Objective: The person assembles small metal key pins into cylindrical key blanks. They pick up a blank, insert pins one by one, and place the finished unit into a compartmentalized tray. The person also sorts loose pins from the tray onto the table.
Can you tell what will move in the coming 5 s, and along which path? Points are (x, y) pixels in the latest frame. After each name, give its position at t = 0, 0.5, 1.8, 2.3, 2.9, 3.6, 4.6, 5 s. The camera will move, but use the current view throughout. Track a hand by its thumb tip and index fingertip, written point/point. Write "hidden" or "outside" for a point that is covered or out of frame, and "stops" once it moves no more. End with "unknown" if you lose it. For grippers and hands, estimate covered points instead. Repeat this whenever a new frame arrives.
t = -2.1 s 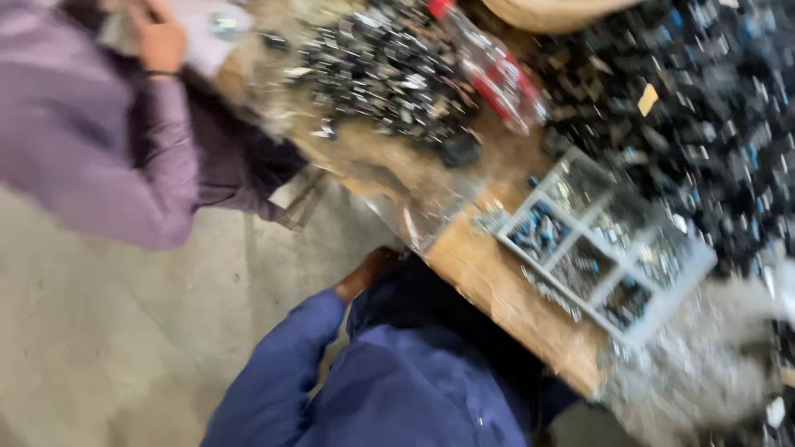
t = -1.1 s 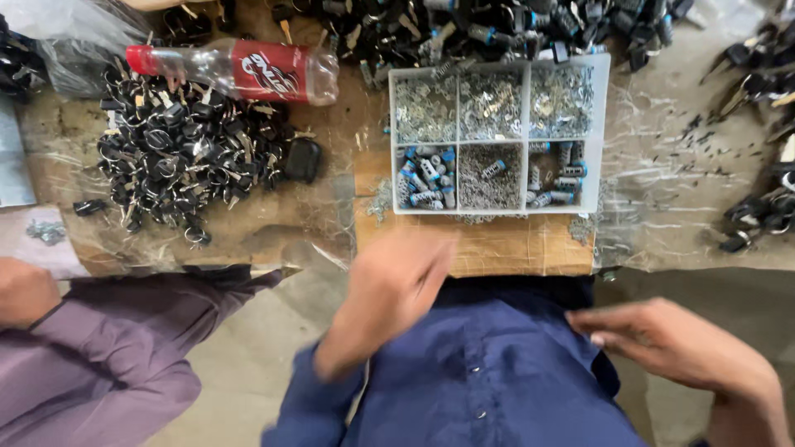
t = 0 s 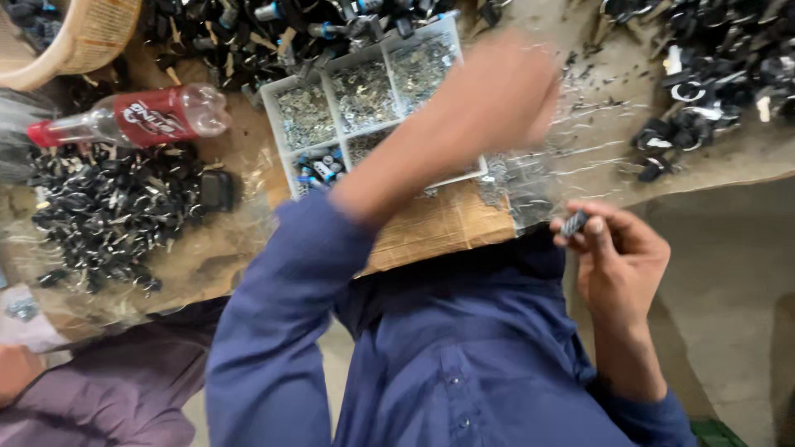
grey lock cylinder with blue cap: (574, 223) (536, 254) (481, 261) (466, 264) (426, 262) (385, 291) (423, 295) (421, 289)
left hand: (562, 84)/(542, 91) (515, 101)/(528, 84) (409, 258)/(405, 233) (436, 257)/(419, 220) (418, 267)/(408, 256) (370, 285)/(354, 272) (369, 274)/(343, 243) (365, 260)/(331, 229)
right hand: (594, 218)/(584, 206) (533, 266)/(544, 238) (484, 273)/(488, 246) (473, 278)/(480, 255) (445, 285)/(445, 255) (411, 312)/(400, 285) (427, 309)/(418, 281) (428, 307)/(421, 278)

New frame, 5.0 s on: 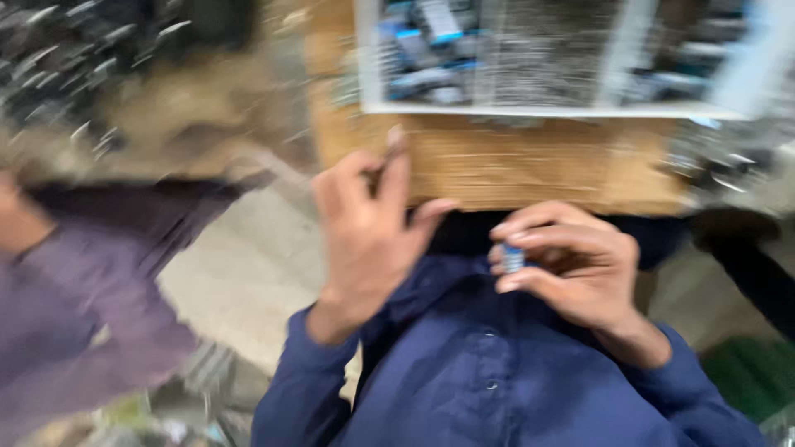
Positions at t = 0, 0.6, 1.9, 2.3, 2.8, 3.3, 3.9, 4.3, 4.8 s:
grey lock cylinder with blue cap: (513, 257) (538, 242) (550, 223) (663, 146) (636, 53) (637, 71) (635, 70) (628, 58) (644, 39)
left hand: (441, 196)/(404, 137) (524, 245)/(524, 242) (456, 194)/(472, 172) (543, 117)/(575, 65) (586, 45)/(594, 6) (629, 55)/(613, 30) (610, 75)/(581, 74) (575, 39)/(574, 14) (574, 32)/(583, 6)
right hand: (508, 276)/(514, 240) (531, 261)/(549, 221) (542, 242)/(562, 199) (631, 173)/(696, 103) (612, 90)/(675, 19) (605, 86)/(668, 47) (585, 100)/(647, 71) (599, 90)/(664, 20) (605, 73)/(671, 2)

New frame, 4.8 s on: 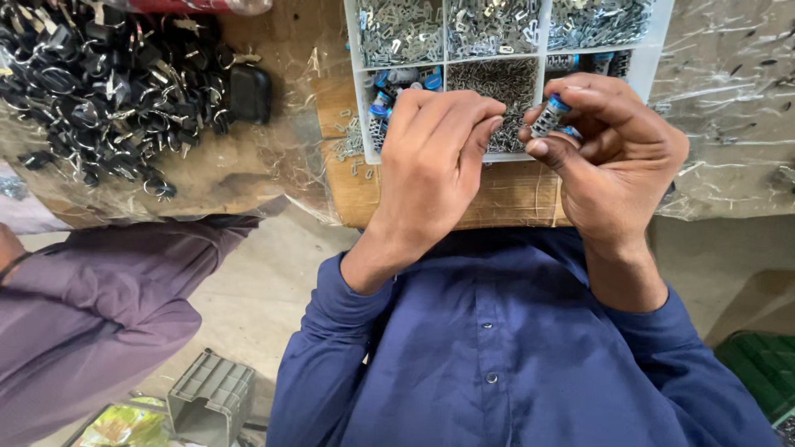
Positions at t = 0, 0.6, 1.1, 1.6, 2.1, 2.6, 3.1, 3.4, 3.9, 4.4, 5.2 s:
grey lock cylinder with blue cap: (549, 117) (536, 125) (533, 131) (532, 129) (546, 111) (535, 128) (538, 224) (508, 267) (538, 259) (526, 261) (548, 262)
left hand: (500, 118)/(501, 105) (512, 142)/(507, 127) (511, 134)/(495, 131) (509, 134)/(494, 116) (505, 122)/(496, 100) (517, 140)/(506, 125) (440, 238)/(439, 214) (434, 246)/(449, 232) (498, 266)/(500, 262) (521, 264)/(524, 259) (495, 227)/(497, 205)
right hand: (529, 137)/(561, 96) (529, 134)/(551, 109) (525, 141)/(556, 114) (525, 142)/(551, 106) (532, 132)/(564, 93) (527, 137)/(551, 115) (533, 242)/(549, 207) (507, 281)/(515, 252) (532, 273)/(547, 244) (524, 274)/(534, 244) (535, 275)/(554, 246)

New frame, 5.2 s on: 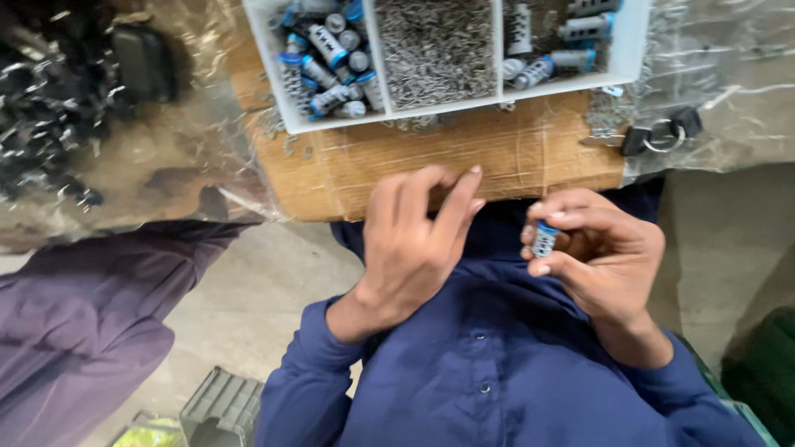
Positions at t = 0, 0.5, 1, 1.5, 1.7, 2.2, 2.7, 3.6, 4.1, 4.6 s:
grey lock cylinder with blue cap: (544, 240) (562, 236) (553, 240) (530, 232) (530, 223) (519, 259) (603, 223) (592, 233) (600, 226) (575, 217)
small flat metal pin: (507, 107) (507, 107) (509, 129) (504, 132) stops
left hand: (471, 201)/(469, 170) (513, 185)/(504, 132) (502, 201)/(491, 144) (453, 218)/(468, 205) (451, 237)/(461, 219) (522, 270)/(530, 232) (547, 190)/(563, 165) (501, 189)/(503, 167) (498, 184)/(504, 155) (457, 252)/(466, 238)
right hand: (530, 257)/(549, 218) (550, 255)/(569, 217) (543, 259)/(562, 218) (523, 252)/(542, 212) (526, 243)/(543, 201) (520, 272)/(529, 237) (593, 243)/(621, 204) (579, 255)/(605, 220) (586, 245)/(613, 208) (563, 238)/(590, 198)

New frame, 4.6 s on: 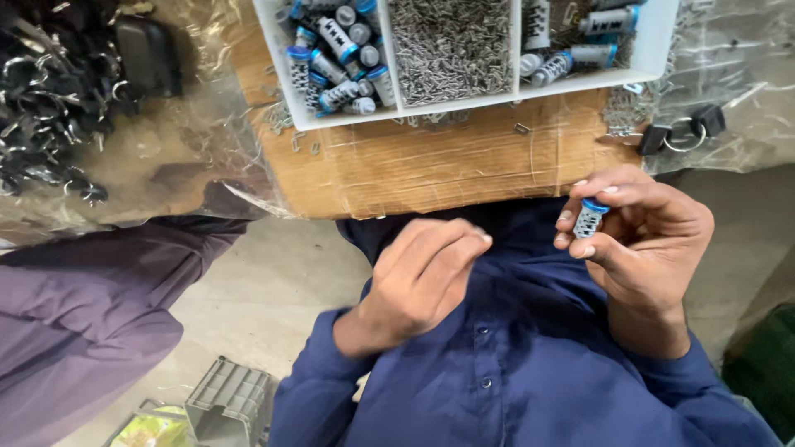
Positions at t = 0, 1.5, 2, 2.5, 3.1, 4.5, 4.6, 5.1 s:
grey lock cylinder with blue cap: (589, 219) (538, 49) (526, 64) (501, 84) (568, 238) (551, 259) (548, 241) (558, 254)
left hand: (467, 253)/(477, 240) (449, 24)/outside (490, 48)/(466, 29) (482, 97)/(437, 76) (478, 201)/(487, 182) (534, 268)/(552, 251) (520, 262)/(545, 247) (550, 266)/(555, 240)
right hand: (575, 240)/(605, 200) (523, 88)/(556, 15) (516, 85)/(551, 43) (497, 117)/(518, 81) (563, 257)/(580, 214) (535, 272)/(543, 230) (536, 261)/(548, 217) (548, 279)/(563, 236)

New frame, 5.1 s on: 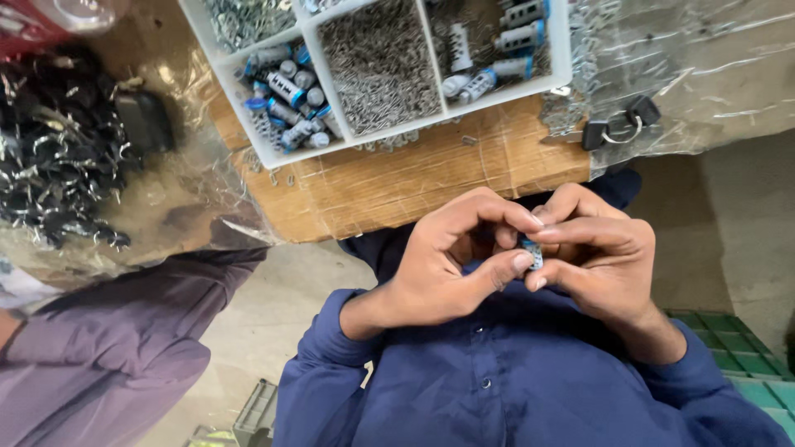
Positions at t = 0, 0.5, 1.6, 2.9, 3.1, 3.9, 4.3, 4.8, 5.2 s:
grey lock cylinder with blue cap: (530, 252) (605, 233) (509, 222) (407, 218) (420, 212) (427, 220) (441, 214) (476, 142) (535, 74)
left hand: (519, 264)/(521, 239) (527, 173)/(525, 125) (456, 228)/(456, 214) (310, 211)/(297, 209) (333, 225)/(314, 210) (412, 250)/(405, 238) (349, 216)/(310, 189) (347, 227)/(341, 220) (427, 217)/(411, 200)
right hand: (530, 276)/(536, 234) (589, 253)/(611, 214) (508, 243)/(514, 200) (416, 241)/(406, 202) (426, 235)/(417, 197) (444, 244)/(439, 198) (449, 238)/(440, 197) (479, 155)/(470, 128) (516, 96)/(505, 59)

